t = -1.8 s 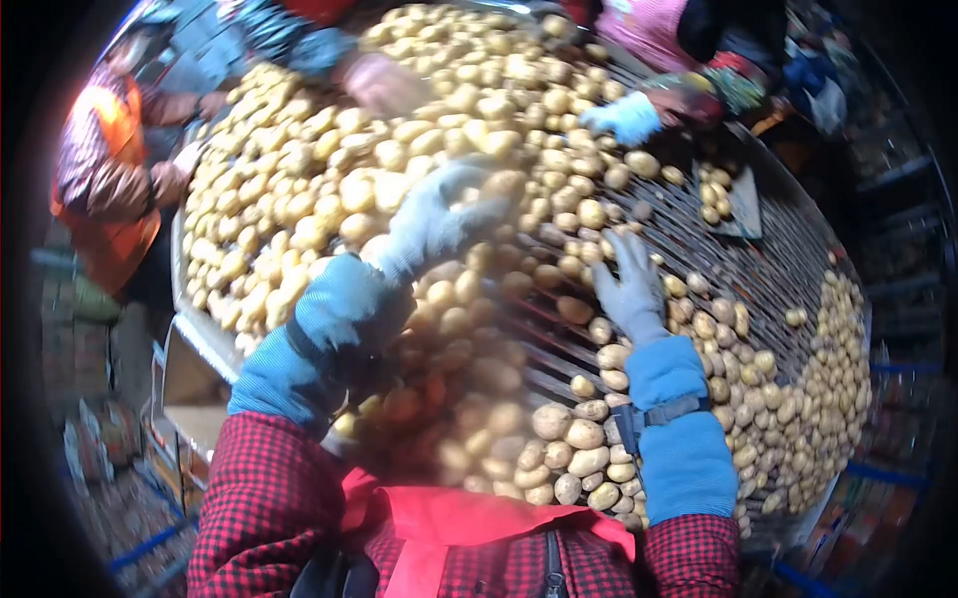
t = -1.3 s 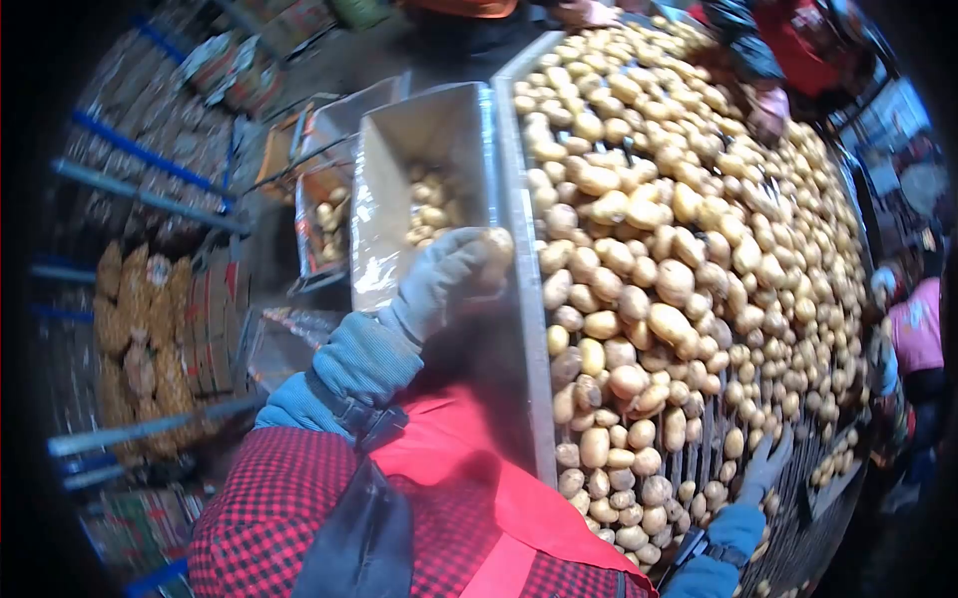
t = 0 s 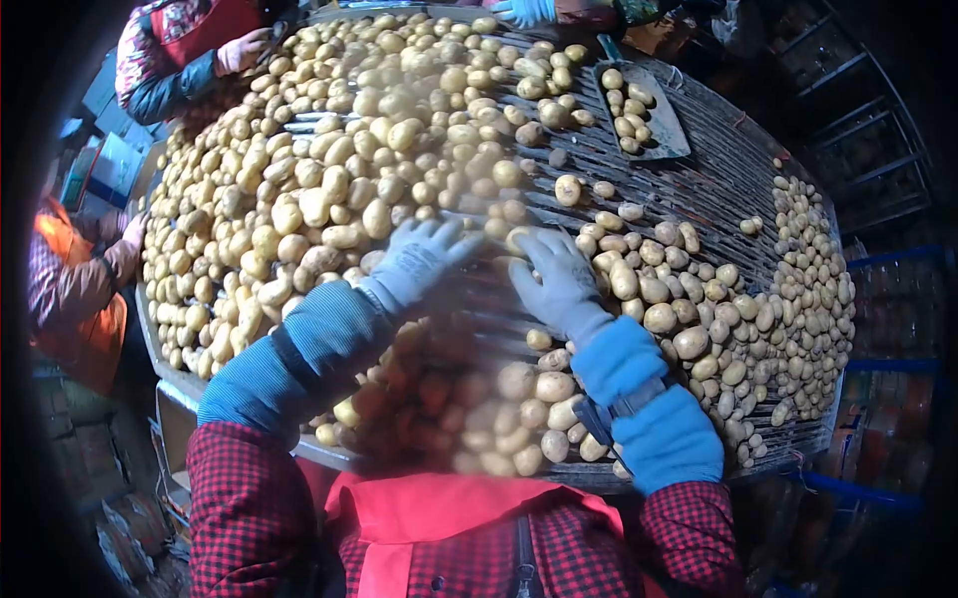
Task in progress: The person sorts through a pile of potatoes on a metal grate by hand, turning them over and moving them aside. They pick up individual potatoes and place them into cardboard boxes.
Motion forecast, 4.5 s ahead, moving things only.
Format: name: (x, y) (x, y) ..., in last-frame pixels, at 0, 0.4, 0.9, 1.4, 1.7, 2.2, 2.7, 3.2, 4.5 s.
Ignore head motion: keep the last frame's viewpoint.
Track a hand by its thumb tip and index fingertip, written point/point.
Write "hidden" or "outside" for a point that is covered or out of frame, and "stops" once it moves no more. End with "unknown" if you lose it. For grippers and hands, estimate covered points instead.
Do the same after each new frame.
handful of brownish blemished potatoes: hidden hidden hidden hidden hidden hidden (495, 208) (494, 216) (567, 310)
round yellow potato: (567, 190) (567, 190) (567, 190) (567, 190) (506, 169) (514, 160) stops
left hand: (453, 290)/(473, 244) (454, 287)/(476, 249) (475, 203)/(491, 171) (469, 216)/(486, 178) (466, 217)/(491, 178) (467, 214)/(497, 175) (470, 233)/(487, 179) (495, 227)/(506, 195) (545, 352)/(578, 327)
right hand: (517, 265)/(519, 240) (530, 171)/(521, 148) (535, 185)/(530, 168) (509, 193)/(512, 195) (512, 186)/(509, 189) (507, 183)/(497, 187) (498, 206)/(491, 182) (502, 179)/(475, 186) (531, 319)/(528, 299)

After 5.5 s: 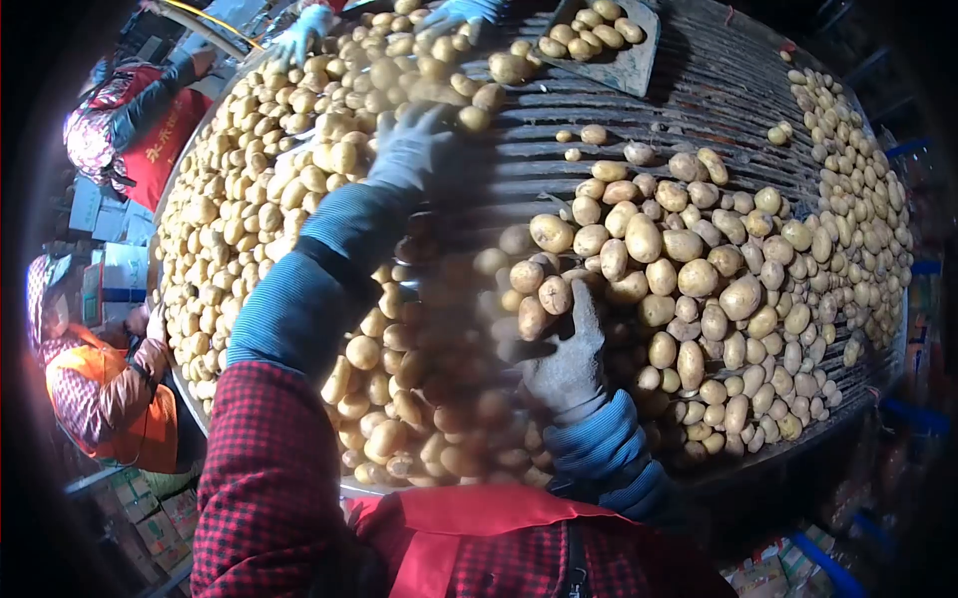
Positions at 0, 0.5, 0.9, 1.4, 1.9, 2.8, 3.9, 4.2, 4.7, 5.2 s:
left hand: (458, 162)/(456, 142) (349, 169)/(339, 161) (358, 193)/(369, 159) (462, 230)/(475, 198) (455, 261)/(448, 197) (262, 252)/(251, 244) (331, 210)/(333, 199) (330, 204)/(335, 194) (331, 202)/(334, 197) (372, 168)/(365, 150)
right hand: (562, 291)/(537, 267) (578, 288)/(537, 273) (574, 281)/(514, 280) (554, 287)/(514, 281) (569, 288)/(528, 275) (576, 284)/(533, 272) (573, 284)/(524, 270) (574, 280)/(530, 277) (572, 283)/(524, 278) (570, 282)/(524, 285)

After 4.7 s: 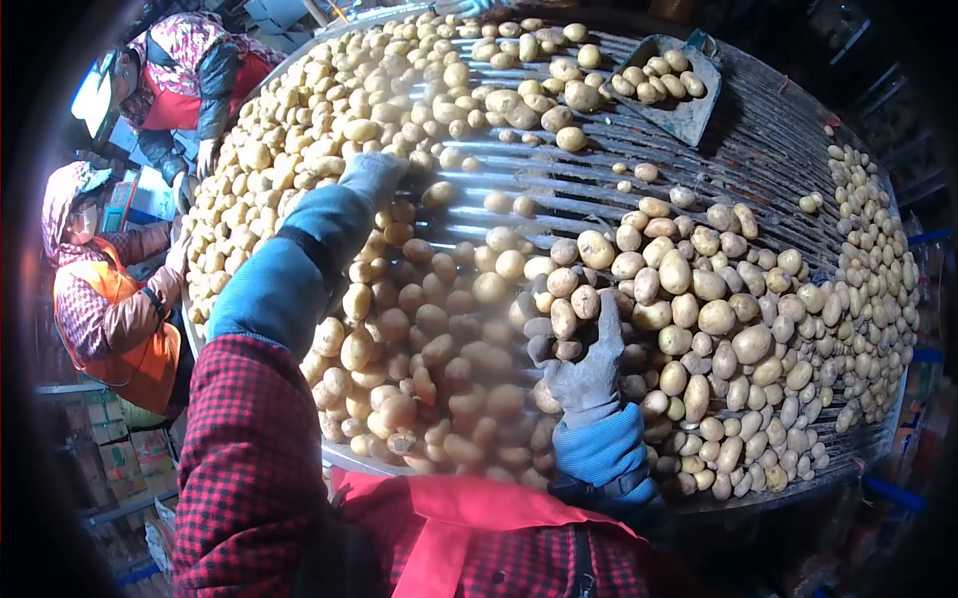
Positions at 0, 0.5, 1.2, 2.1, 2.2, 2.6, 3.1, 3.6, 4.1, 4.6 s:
handful of brownish blemished potatoes: (570, 303) (570, 304) (566, 304) (565, 301) (566, 301) (566, 301) (563, 304) (563, 299) (520, 321) (367, 427)
left hand: (392, 179)/(395, 176) (441, 157)/(437, 139) (458, 150)/(463, 146) (502, 180)/(507, 172) (500, 177)/(506, 168) (516, 222)/(534, 208) (532, 220)/(539, 210) (529, 211)/(538, 181) (409, 284)/(404, 238) (337, 453)/(287, 424)
right hand: (609, 296)/(566, 285) (607, 296)/(565, 291) (601, 293)/(555, 288) (594, 298)/(566, 281) (588, 301)/(566, 281) (588, 298)/(569, 276) (586, 309)/(572, 284) (591, 305)/(572, 281) (561, 301)/(525, 308) (410, 388)/(350, 366)

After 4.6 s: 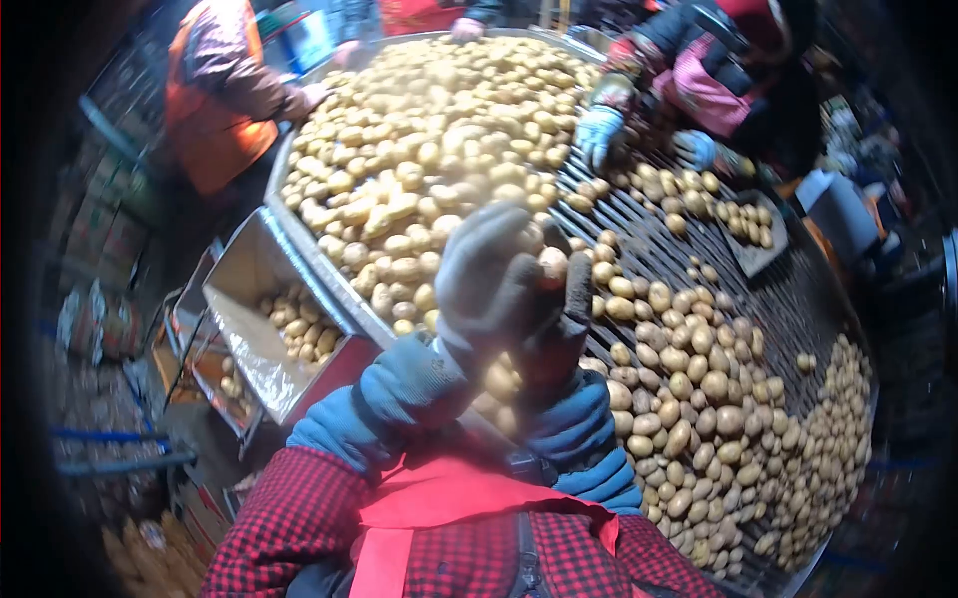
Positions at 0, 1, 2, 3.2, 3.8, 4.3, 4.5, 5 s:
handful of brownish blemished potatoes: (545, 266) (208, 376) hidden hidden hidden hidden hidden hidden
handful of small potatoes: hidden hidden hidden hidden hidden hidden (606, 272) (624, 359)
left hand: (526, 262)/(514, 217) (206, 382)/(189, 374) (198, 313)/(186, 303) (475, 207)/(493, 191) (449, 167)/(474, 145) (506, 179)/(520, 163) (558, 200)/(568, 189) (562, 202)/(573, 193)
right hand: (584, 264)/(542, 231) (213, 349)/(205, 361) (224, 297)/(228, 291) (579, 296)/(586, 275) (558, 262)/(563, 263) (570, 255)/(568, 257) (623, 269)/(609, 257) (646, 368)/(627, 349)

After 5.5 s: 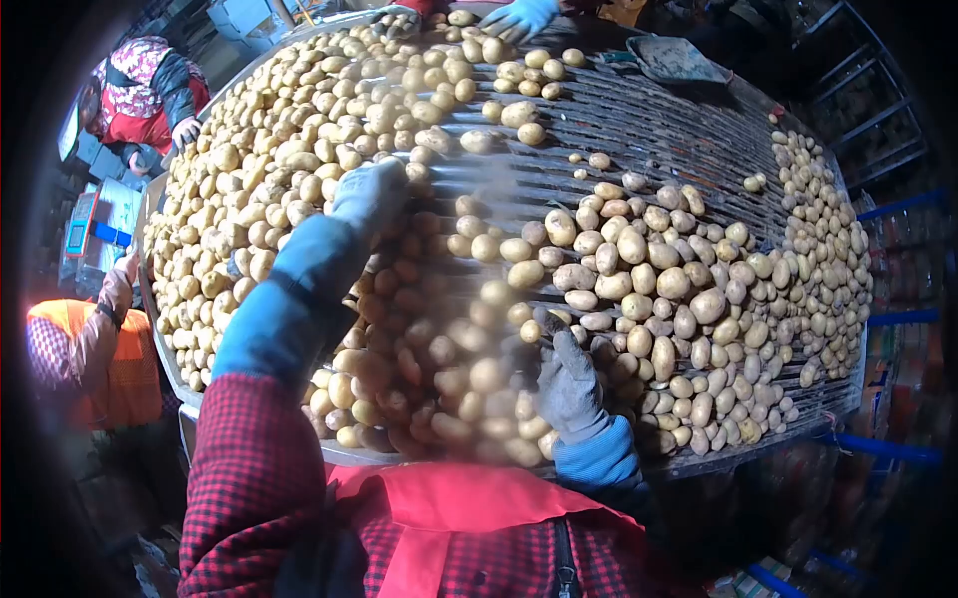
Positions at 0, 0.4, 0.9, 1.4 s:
handful of small potatoes: (533, 330) (543, 337) (577, 341) (603, 332)
left hand: (407, 198)/(405, 187) (540, 333)/(543, 310) (534, 370)/(552, 322) (408, 351)/(413, 324)
right hand: (568, 331)/(530, 311) (569, 327)/(533, 308) (603, 318)/(567, 302) (632, 313)/(603, 291)

